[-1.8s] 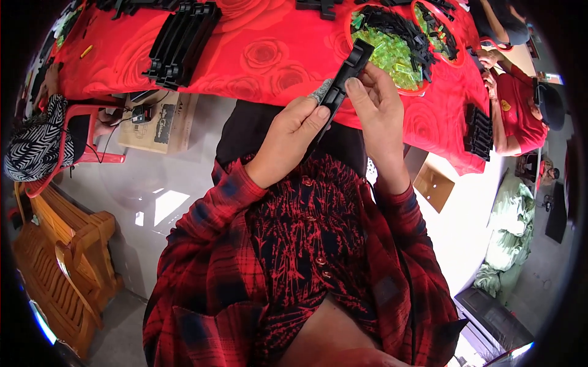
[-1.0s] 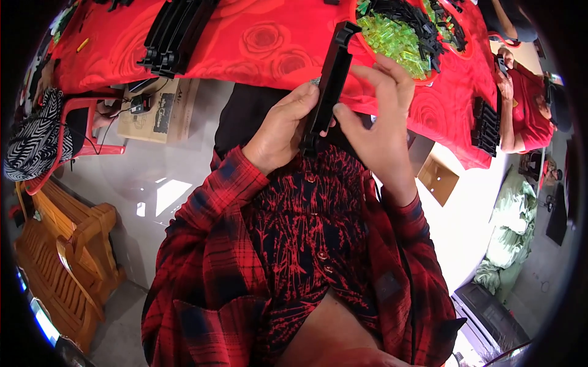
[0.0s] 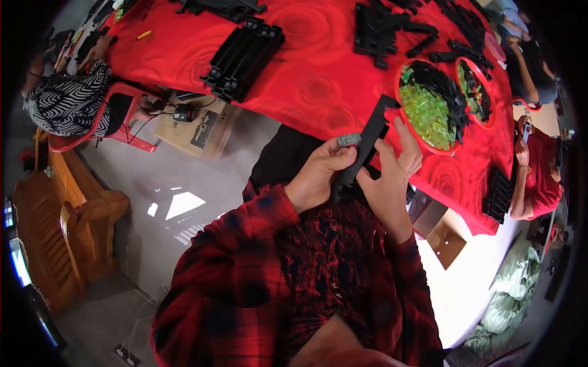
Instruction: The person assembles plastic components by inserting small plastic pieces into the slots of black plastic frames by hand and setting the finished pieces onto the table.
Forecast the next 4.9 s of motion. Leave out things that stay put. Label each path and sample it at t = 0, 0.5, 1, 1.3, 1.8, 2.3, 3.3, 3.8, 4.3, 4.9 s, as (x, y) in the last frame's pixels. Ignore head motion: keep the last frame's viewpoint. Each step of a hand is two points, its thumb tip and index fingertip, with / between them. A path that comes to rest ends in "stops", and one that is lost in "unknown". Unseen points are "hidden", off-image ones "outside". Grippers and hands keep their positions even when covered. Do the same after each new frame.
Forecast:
long black plastic frame: (366, 145) (363, 144) (363, 143) (382, 137) (385, 125) (382, 126) (381, 138) (380, 139) (380, 142) (347, 149)
left hand: (352, 148)/(360, 141) (350, 145)/(357, 138) (351, 147)/(356, 139) (365, 173)/(361, 131) (355, 157)/(364, 135) (352, 156)/(363, 136) (363, 173)/(362, 133) (363, 172)/(356, 132) (360, 166)/(360, 136) (350, 151)/(351, 122)
right hand: (363, 165)/(372, 142) (360, 161)/(369, 137) (358, 162)/(369, 138) (373, 154)/(391, 131) (416, 146)/(424, 122) (417, 149)/(420, 132) (373, 153)/(398, 127) (373, 152)/(395, 131) (375, 154)/(391, 133) (360, 178)/(351, 158)

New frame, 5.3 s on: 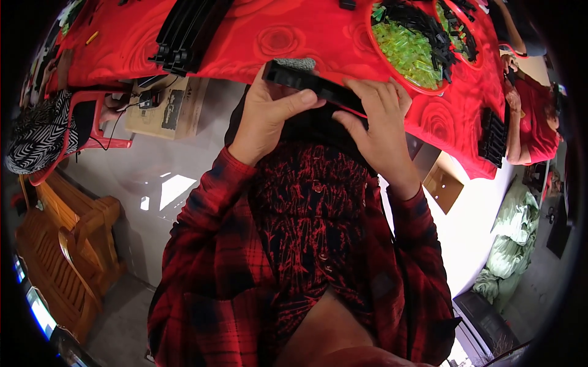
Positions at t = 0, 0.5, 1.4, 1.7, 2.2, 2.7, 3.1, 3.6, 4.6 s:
long black plastic frame: (323, 90) (341, 109) (343, 79) (339, 72) (339, 72) (327, 64) (306, 46) (348, 27) (322, 15)
left hand: (312, 95)/(304, 63) (310, 93)/(330, 98) (309, 90)/(333, 93) (315, 93)/(326, 88) (315, 92)/(316, 79) (298, 80)/(294, 65) (283, 66)/(284, 54) (343, 66)/(320, 20) (304, 46)/(291, 19)
right hand: (344, 114)/(351, 80) (367, 112)/(355, 92) (354, 102)/(365, 69) (338, 100)/(356, 66) (332, 95)/(348, 70) (321, 85)/(336, 58) (305, 68)/(315, 40) (346, 41)/(362, 27) (351, 8)/outside

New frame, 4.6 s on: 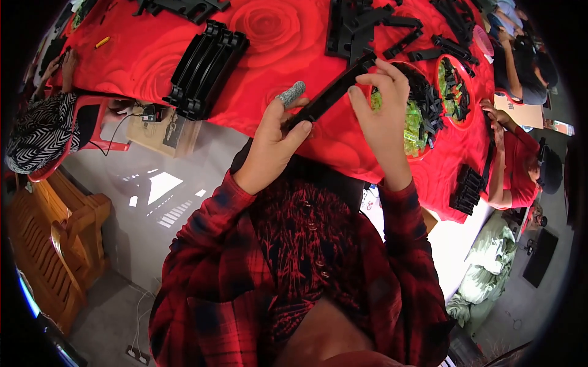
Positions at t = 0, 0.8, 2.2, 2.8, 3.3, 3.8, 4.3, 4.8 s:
long black plastic frame: (329, 95) (334, 99) (250, 91) (255, 91) (235, 89) (234, 88) (234, 85) (232, 81)
left hand: (307, 125)/(300, 90) (319, 136)/(311, 97) (250, 128)/(225, 107) (252, 129)/(232, 109) (240, 128)/(216, 109) (231, 127)/(216, 120) (230, 124)/(216, 119) (223, 124)/(214, 121)
right hand: (356, 89)/(362, 78) (334, 109)/(351, 91) (256, 96)/(266, 78) (259, 97)/(268, 80) (240, 93)/(249, 77) (242, 89)/(246, 75) (245, 86)/(245, 72) (248, 90)/(246, 79)

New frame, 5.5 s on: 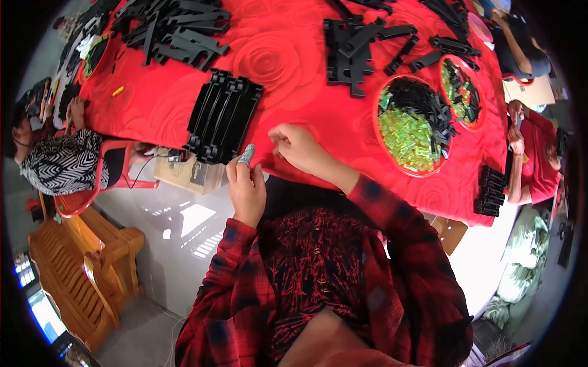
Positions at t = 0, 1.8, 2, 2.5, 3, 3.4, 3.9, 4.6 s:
long black plastic frame: hidden (343, 167) (349, 171) (336, 157) (334, 160) (332, 164) (344, 174) (343, 179)
small translucent green plastic piece: hidden hidden hidden hidden hidden hidden (365, 174) (347, 183)
left hand: (258, 164)/(250, 148) (325, 190)/(327, 174) (335, 187)/(342, 183) (324, 176)/(328, 170) (323, 177)/(326, 171) (318, 176)/(328, 172) (315, 180)/(337, 180) (321, 184)/(341, 186)
right hand: (278, 143)/(271, 135) (348, 163)/(337, 159) (354, 166)/(344, 164) (419, 143)/(421, 135) (427, 121)/(433, 117) (431, 125)/(437, 127) (375, 174)/(378, 165) (355, 180)/(356, 177)

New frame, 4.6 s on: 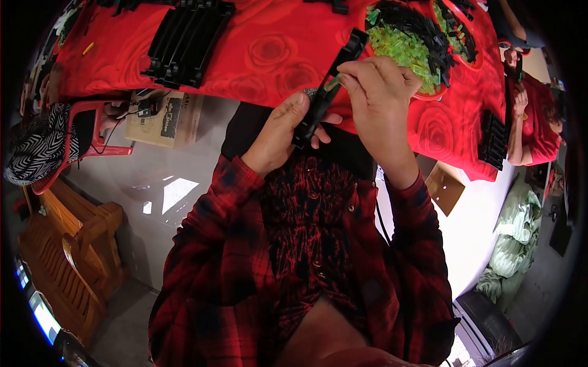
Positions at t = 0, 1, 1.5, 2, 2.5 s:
small translucent green plastic piece: (334, 83) (323, 93) (325, 94) (328, 90) (330, 93)
left hand: (300, 92)/(326, 100) (305, 97)/(326, 98) (307, 98)/(325, 95) (307, 95)/(325, 97) (316, 104)/(326, 102)
right hand: (344, 80)/(344, 72) (332, 85)/(333, 81) (330, 85)/(331, 79) (361, 72)/(374, 56) (354, 79)/(368, 57)

